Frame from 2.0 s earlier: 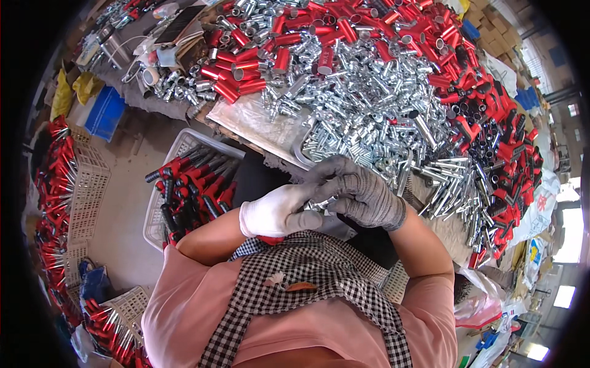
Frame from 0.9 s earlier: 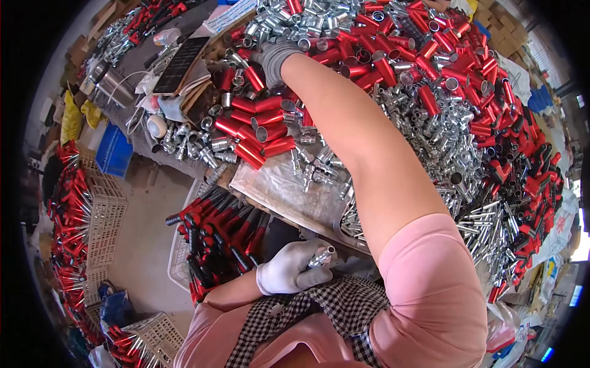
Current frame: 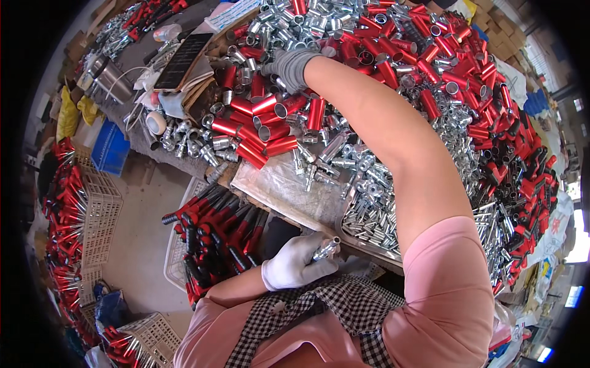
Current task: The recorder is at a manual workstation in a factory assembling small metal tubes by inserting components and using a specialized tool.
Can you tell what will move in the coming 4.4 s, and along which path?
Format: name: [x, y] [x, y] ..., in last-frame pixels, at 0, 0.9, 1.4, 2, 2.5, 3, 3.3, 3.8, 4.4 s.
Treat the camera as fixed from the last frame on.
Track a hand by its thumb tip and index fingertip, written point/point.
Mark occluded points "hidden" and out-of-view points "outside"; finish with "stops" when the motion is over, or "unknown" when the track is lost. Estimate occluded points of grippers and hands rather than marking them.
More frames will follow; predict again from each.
red and black handled metal tube assembly: [319, 255] [323, 252] [334, 259] [375, 289] [373, 299] [358, 307] [357, 302] [362, 306] [359, 301]
short silver metal sleeve: hidden [303, 41] [482, 167] [482, 187] [422, 291] [384, 300] [382, 295] [382, 304] [367, 301]
left hand: [337, 267]/[335, 252] [339, 262]/[337, 251] [347, 264]/[351, 256] [393, 298]/[392, 280] [384, 305]/[377, 291] [379, 316]/[373, 298] [376, 313]/[373, 298] [370, 313]/[372, 293] [352, 306]/[365, 279]
right hand: [291, 91]/[263, 74] [302, 61]/[293, 27] [472, 176]/[485, 147] [476, 189]/[486, 176] [415, 297]/[415, 278] [393, 310]/[398, 280] [394, 321]/[409, 289] [389, 319]/[388, 304] [341, 333]/[346, 316]

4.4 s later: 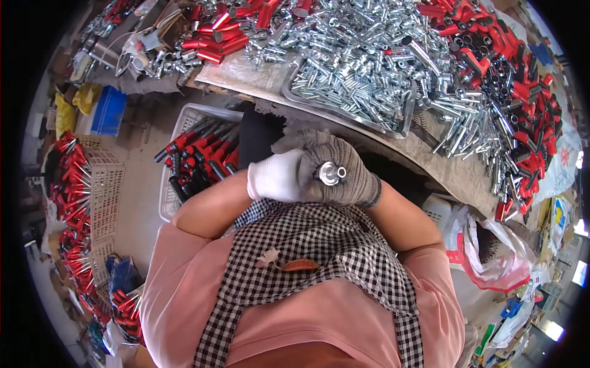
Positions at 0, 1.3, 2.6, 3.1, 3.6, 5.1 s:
red and black handled metal tube assembly: [318, 173] [304, 195] [315, 150] [331, 163] [293, 155] hidden
short silver metal sleeve: [328, 173] [314, 196] [338, 152] [341, 162] [261, 106] hidden
left hand: [319, 191]/[329, 157] [314, 194]/[315, 151] [325, 148]/[327, 132] [344, 179]/[357, 138] [302, 126]/[300, 129] [347, 162]/[348, 165]
right hand: [288, 201]/[295, 180] [296, 221]/[274, 198] [300, 153]/[312, 145] [306, 187]/[305, 170] [317, 186]/[332, 123] [345, 141]/[350, 124]

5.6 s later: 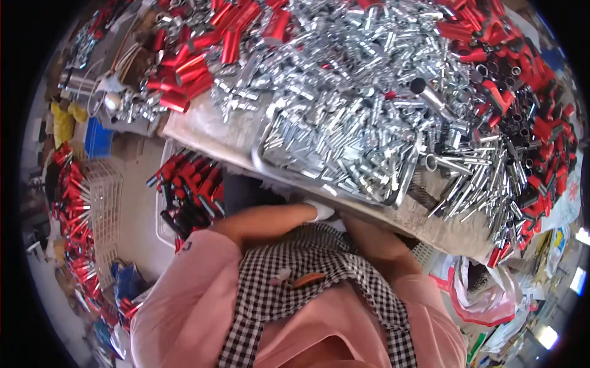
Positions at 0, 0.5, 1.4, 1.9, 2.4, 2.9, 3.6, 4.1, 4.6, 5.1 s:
red and black handled metal tube assembly: hidden [332, 214] [171, 190] [187, 162] hidden hidden hidden hidden hidden hidden
silver metal rod: hidden hidden hidden hidden hidden hidden [472, 242] [355, 249] [358, 248] [430, 225]
left hand: [337, 203]/[342, 203] [294, 159]/[315, 152] [182, 183]/[183, 179] [186, 156]/[184, 154] [192, 153]/[185, 150] [204, 146]/[195, 142] [248, 137]/[254, 121] [369, 241]/[377, 229] [373, 243]/[379, 226] outside
right hand: [350, 194]/[353, 177] [365, 251]/[353, 233] [279, 238]/[274, 222] [302, 228]/[299, 216] [302, 234]/[303, 219] [457, 215]/[460, 199] [481, 242]/[465, 220] [376, 243]/[338, 233] [376, 239]/[342, 223] [462, 208]/[445, 183]

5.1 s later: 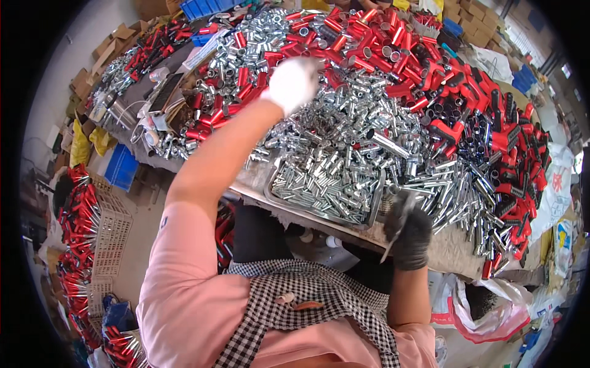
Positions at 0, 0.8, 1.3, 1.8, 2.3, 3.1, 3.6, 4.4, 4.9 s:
silver metal rod: [396, 230] [365, 226] [331, 252] [375, 247] [371, 251] [367, 265] [326, 266] [316, 254] [311, 254]
narrow silver tube fitting: hidden [323, 117] [320, 240] [374, 204] [376, 206] [342, 245] [315, 263] [297, 245] [291, 241]
left hand: [319, 80]/[323, 74] [314, 105]/[317, 106] [321, 252]/[319, 229] [307, 143]/[292, 123] [292, 173]/[296, 159] [310, 252]/[323, 228] [307, 272]/[311, 257] [243, 203]/[238, 200] [193, 212]/[193, 211]
right hand: [417, 208]/[400, 195] [364, 239]/[365, 220] [332, 265]/[333, 224] [384, 236]/[360, 233] [383, 239]/[365, 240] [364, 276]/[360, 255] [315, 271]/[316, 239] [305, 264]/[313, 249] [301, 259]/[306, 247]

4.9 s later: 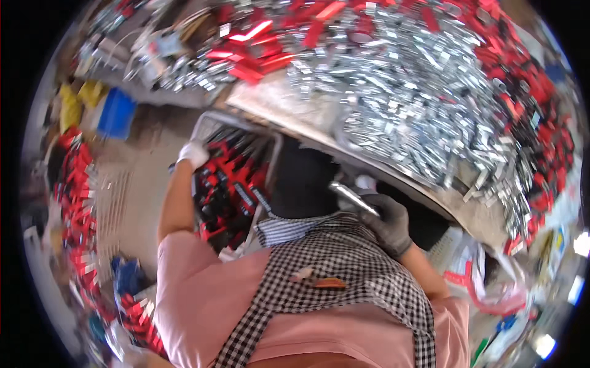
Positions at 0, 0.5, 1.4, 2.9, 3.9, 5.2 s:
silver metal rod: [371, 210] [371, 213] [389, 202] [442, 226] [419, 230] hidden
narrow silver tube fitting: [347, 193] [348, 195] [379, 182] [435, 203] hidden hidden
long chrome socket tool: [468, 104] [468, 104] [468, 104] [436, 148] [403, 210] [410, 227]
left hand: [203, 153]/[203, 151] [261, 160]/[259, 152] [262, 188]/[262, 182] [452, 134]/[450, 105] [438, 170]/[434, 161] [413, 192]/[411, 199]
right hand: [359, 216]/[363, 200] [360, 218]/[364, 203] [388, 206]/[385, 200] [433, 230]/[441, 217] [405, 235]/[410, 213] [395, 249]/[426, 216]

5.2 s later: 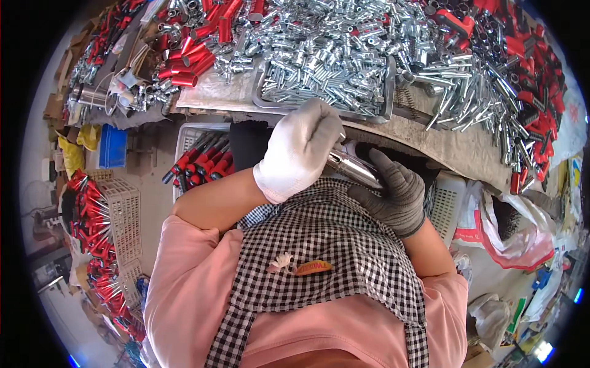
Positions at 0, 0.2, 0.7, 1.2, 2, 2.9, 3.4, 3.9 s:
long chrome socket tool: [350, 166] [350, 171] [348, 169] [338, 184] [334, 168] [337, 169] [325, 175] [322, 161]
left hand: [329, 123]/[335, 132] [338, 138]/[343, 146] [335, 164]/[335, 159] [335, 195]/[322, 176] [328, 174]/[332, 155] [310, 176]/[318, 156] [307, 179]/[313, 161] [305, 171]/[316, 126]
right hand: [349, 197]/[369, 149] [344, 190]/[361, 145] [342, 184]/[354, 152] [345, 195]/[348, 168] [354, 190]/[349, 153] [359, 186]/[354, 148] [352, 195]/[340, 161] [351, 183]/[332, 169]

